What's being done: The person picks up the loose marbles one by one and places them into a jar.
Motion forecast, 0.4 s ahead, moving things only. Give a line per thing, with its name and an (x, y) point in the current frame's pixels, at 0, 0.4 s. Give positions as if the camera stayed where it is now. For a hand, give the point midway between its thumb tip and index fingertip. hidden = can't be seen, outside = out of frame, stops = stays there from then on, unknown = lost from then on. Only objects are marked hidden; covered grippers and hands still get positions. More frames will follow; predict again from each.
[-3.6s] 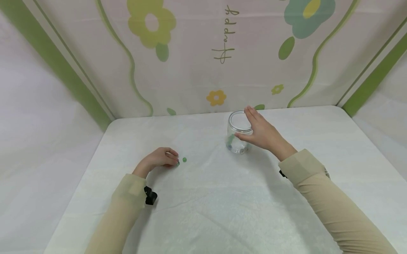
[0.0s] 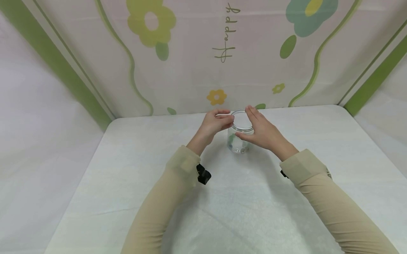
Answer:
left hand: (232, 114) (223, 118)

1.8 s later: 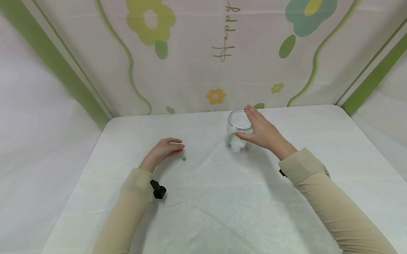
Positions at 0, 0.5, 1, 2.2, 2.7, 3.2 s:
light green marble: (184, 158) (184, 158) (184, 158) (187, 155) (190, 144) (198, 127)
left hand: (181, 145) (181, 152) (183, 155) (185, 152) (188, 142) (196, 125)

